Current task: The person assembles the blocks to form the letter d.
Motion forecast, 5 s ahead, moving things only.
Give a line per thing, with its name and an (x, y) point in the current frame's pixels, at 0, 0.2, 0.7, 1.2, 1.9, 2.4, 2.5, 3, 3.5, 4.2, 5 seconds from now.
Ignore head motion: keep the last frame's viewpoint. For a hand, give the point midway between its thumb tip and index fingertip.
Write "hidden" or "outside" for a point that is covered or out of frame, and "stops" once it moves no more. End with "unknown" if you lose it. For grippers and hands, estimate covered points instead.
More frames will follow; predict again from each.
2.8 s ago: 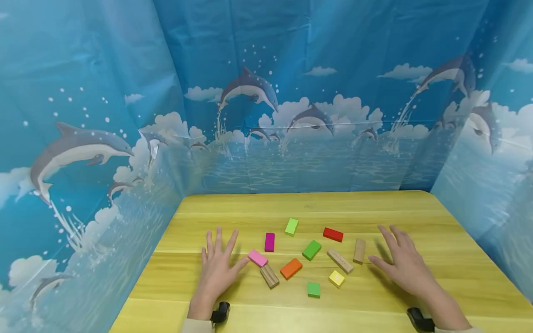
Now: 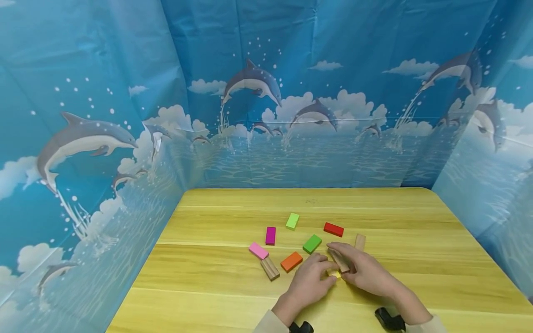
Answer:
long plain wooden block: (339, 260) (339, 261) (341, 261) (340, 265) (339, 270) stops
small yellow block: (334, 274) (335, 275) (334, 274) (325, 268) (325, 267) (325, 267) (325, 267) (325, 267) (325, 267) (325, 267) hidden
left hand: (351, 273) (353, 275) (350, 275) (341, 268) (349, 269) (350, 270) (350, 270) (350, 267) (352, 267) (354, 269) (356, 271)
right hand: (346, 260) (346, 259) (348, 259) (346, 263) (348, 271) (348, 272) (348, 272) (355, 258) (366, 241) (372, 241) (368, 244)

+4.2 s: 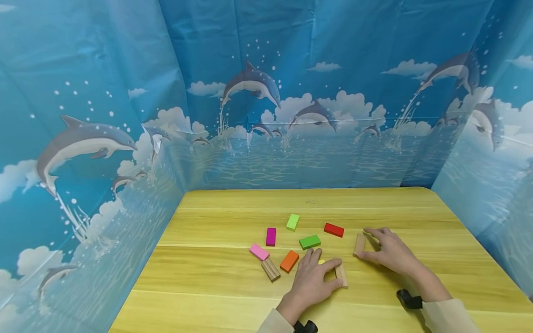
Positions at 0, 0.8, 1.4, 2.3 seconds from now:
plain wooden block: (360, 245) (359, 245) (356, 244) (347, 244)
right hand: (372, 241) (368, 244) (367, 239) (356, 238)

